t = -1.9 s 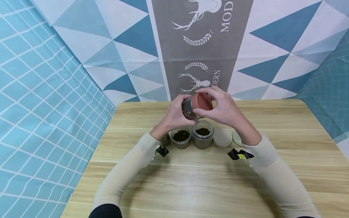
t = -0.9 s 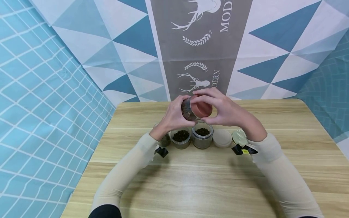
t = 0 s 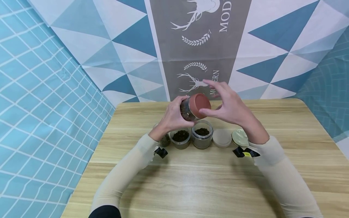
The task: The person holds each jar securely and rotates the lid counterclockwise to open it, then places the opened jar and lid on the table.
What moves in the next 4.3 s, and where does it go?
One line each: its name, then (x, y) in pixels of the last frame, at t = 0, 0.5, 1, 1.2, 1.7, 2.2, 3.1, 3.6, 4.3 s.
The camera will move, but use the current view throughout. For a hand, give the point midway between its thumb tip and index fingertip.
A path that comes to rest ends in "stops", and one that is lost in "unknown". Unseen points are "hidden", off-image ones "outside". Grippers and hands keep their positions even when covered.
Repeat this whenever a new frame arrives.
right hand: (199, 97) (194, 98) (192, 103) (193, 105) (193, 112) (197, 106) (196, 101) (195, 104) (197, 113)

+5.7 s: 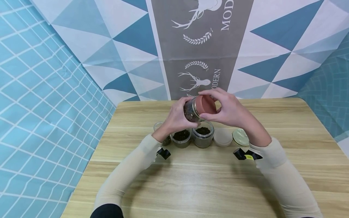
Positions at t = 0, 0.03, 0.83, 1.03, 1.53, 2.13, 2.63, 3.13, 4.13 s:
reddish-brown jar lid: (206, 106) (206, 106) (218, 104) (224, 106) (245, 108) (268, 113) (279, 114) (278, 127) (274, 134)
right hand: (198, 105) (198, 105) (210, 104) (217, 106) (237, 109) (260, 113) (274, 115) (275, 131) (273, 138)

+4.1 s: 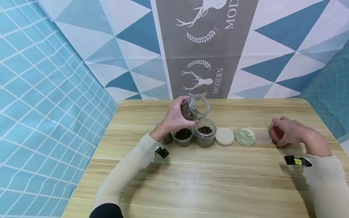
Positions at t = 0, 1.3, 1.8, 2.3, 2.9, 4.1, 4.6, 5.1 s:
clear jar of coffee beans: (195, 108) (194, 107) (189, 103) (178, 100) (153, 101) (137, 114) (137, 117) (140, 122)
reddish-brown jar lid: (277, 134) (277, 137) (277, 137) (277, 137) (277, 137) (278, 137) (283, 139) (283, 138)
left hand: (192, 110) (191, 109) (187, 106) (177, 103) (153, 103) (137, 114) (138, 118) (140, 122)

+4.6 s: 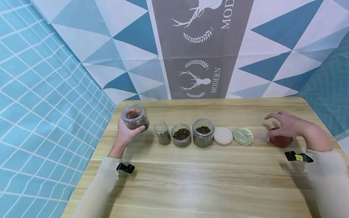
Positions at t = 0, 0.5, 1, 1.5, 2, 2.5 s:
clear jar of coffee beans: (135, 118) (138, 123) (141, 127) (145, 131) (147, 133) (147, 133)
left hand: (136, 119) (138, 123) (140, 126) (144, 131) (147, 133) (148, 134)
right hand: (266, 128) (264, 120) (263, 116) (260, 114) stops

